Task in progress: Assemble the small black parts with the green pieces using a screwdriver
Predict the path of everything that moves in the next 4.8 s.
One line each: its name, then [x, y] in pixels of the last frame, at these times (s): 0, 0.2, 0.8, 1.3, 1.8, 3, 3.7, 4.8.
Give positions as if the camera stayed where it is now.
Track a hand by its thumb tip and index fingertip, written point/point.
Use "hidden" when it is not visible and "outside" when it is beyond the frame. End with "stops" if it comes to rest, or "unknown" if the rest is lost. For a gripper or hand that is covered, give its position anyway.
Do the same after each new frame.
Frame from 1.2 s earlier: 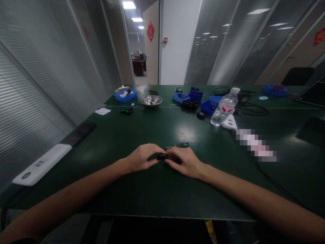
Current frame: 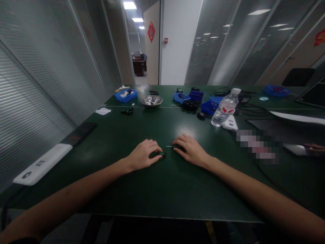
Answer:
green-handled screwdriver: [177, 146] [177, 147] [176, 155] [176, 155] [174, 155] hidden hidden [177, 155]
right hand: [176, 150]/[173, 146] [176, 150]/[174, 146] [173, 156]/[169, 153] [173, 156]/[170, 155] [171, 157]/[172, 156] [169, 159]/[170, 159] [169, 158]/[171, 158] [175, 156]/[174, 154]

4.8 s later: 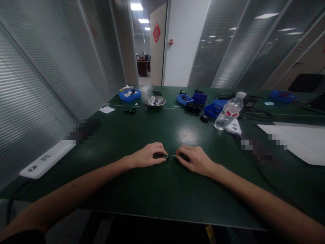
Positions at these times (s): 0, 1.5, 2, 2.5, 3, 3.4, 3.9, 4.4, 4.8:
green-handled screwdriver: [182, 157] [184, 147] [189, 146] stops
left hand: [166, 161]/[168, 158] [166, 159]/[169, 155] [166, 162]/[167, 158] [166, 163]/[167, 158] [164, 156]/[167, 151] [161, 155]/[168, 150] [167, 163]/[171, 160] [167, 163]/[169, 160] [163, 154]/[165, 151]
right hand: [178, 158]/[177, 156] [180, 148]/[178, 146] [171, 157]/[170, 155] [172, 156]/[171, 156] [174, 160]/[174, 160] [181, 150]/[177, 147] stops

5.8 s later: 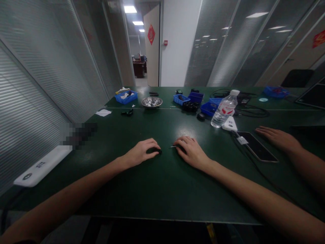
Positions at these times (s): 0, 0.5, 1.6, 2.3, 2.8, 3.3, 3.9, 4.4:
small black plastic part: [157, 151] [107, 122] [107, 124] stops
left hand: [157, 154]/[162, 150] [112, 123]/[111, 121] [106, 121]/[105, 119] [107, 123]/[106, 122] [107, 124]/[106, 123] [106, 124]/[105, 124] [106, 124]/[106, 124] [109, 124]/[108, 125]

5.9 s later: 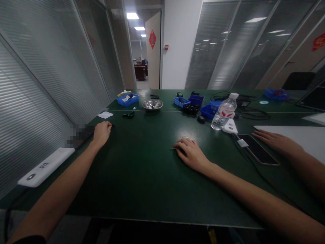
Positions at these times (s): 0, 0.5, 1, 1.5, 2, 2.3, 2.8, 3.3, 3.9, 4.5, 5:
green-handled screwdriver: [183, 148] [183, 148] [183, 148] [183, 148] [183, 148] [183, 148] [183, 148] [181, 149] [180, 151] [176, 157] [176, 159]
small black plastic part: [112, 126] [148, 132] [169, 157] [169, 158] [169, 158] [169, 158] [170, 162] [162, 155] [161, 153] [161, 154] [162, 156]
left hand: [111, 127]/[112, 126] [144, 136]/[147, 133] [162, 163]/[169, 161] [166, 163]/[170, 156] [168, 163]/[170, 157] [164, 163]/[168, 150] [162, 167]/[168, 165] [160, 155]/[162, 154] [158, 152]/[161, 152] [159, 156]/[163, 153] [160, 157]/[164, 155]
right hand: [179, 151]/[175, 148] [179, 152]/[175, 147] [170, 160]/[166, 159] [170, 162]/[168, 161] [170, 163]/[170, 162] [171, 164]/[169, 159] [172, 167]/[169, 160] [179, 152]/[175, 148] [179, 152]/[175, 149] [173, 159]/[170, 155] [173, 162]/[169, 157]

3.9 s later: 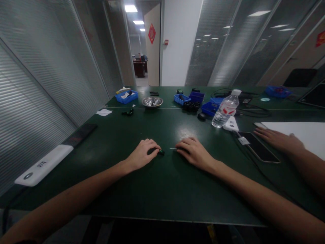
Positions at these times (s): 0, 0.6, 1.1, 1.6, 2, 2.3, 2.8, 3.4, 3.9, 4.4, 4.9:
green-handled screwdriver: [181, 149] [177, 156] [177, 158] [177, 156] [178, 157] [178, 158] [177, 158] [176, 159] [178, 152] [181, 147] [181, 147]
tiny green piece: hidden hidden hidden hidden hidden hidden hidden [164, 158] [164, 167] stops
left hand: [159, 151]/[161, 151] [160, 155]/[163, 152] [160, 156]/[165, 153] [162, 157]/[166, 155] [163, 158]/[166, 155] [161, 157]/[166, 154] [162, 158]/[166, 155] [163, 159]/[168, 156] [159, 153]/[164, 147] [156, 152]/[157, 139] [157, 153]/[157, 140]
right hand: [180, 151]/[176, 148] [174, 158]/[171, 154] [174, 161]/[169, 155] [174, 160]/[170, 157] [174, 159]/[171, 157] [174, 159]/[171, 157] [174, 160]/[170, 157] [173, 161]/[169, 158] [174, 153]/[172, 150] [178, 149]/[171, 142] [178, 149]/[172, 143]

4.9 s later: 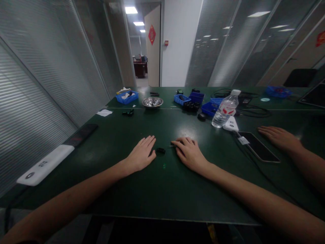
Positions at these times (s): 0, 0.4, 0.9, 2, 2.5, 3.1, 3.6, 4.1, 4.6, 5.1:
small black plastic part: [161, 150] [161, 150] [161, 150] [163, 147] [162, 144] [111, 124] stops
left hand: [157, 152]/[157, 140] [156, 152]/[157, 140] [166, 171]/[165, 166] [160, 157]/[161, 156] [159, 150]/[161, 150] [114, 125]/[113, 125] [106, 120]/[106, 118] [111, 123]/[111, 121] [110, 123]/[109, 122] [110, 123]/[109, 123]

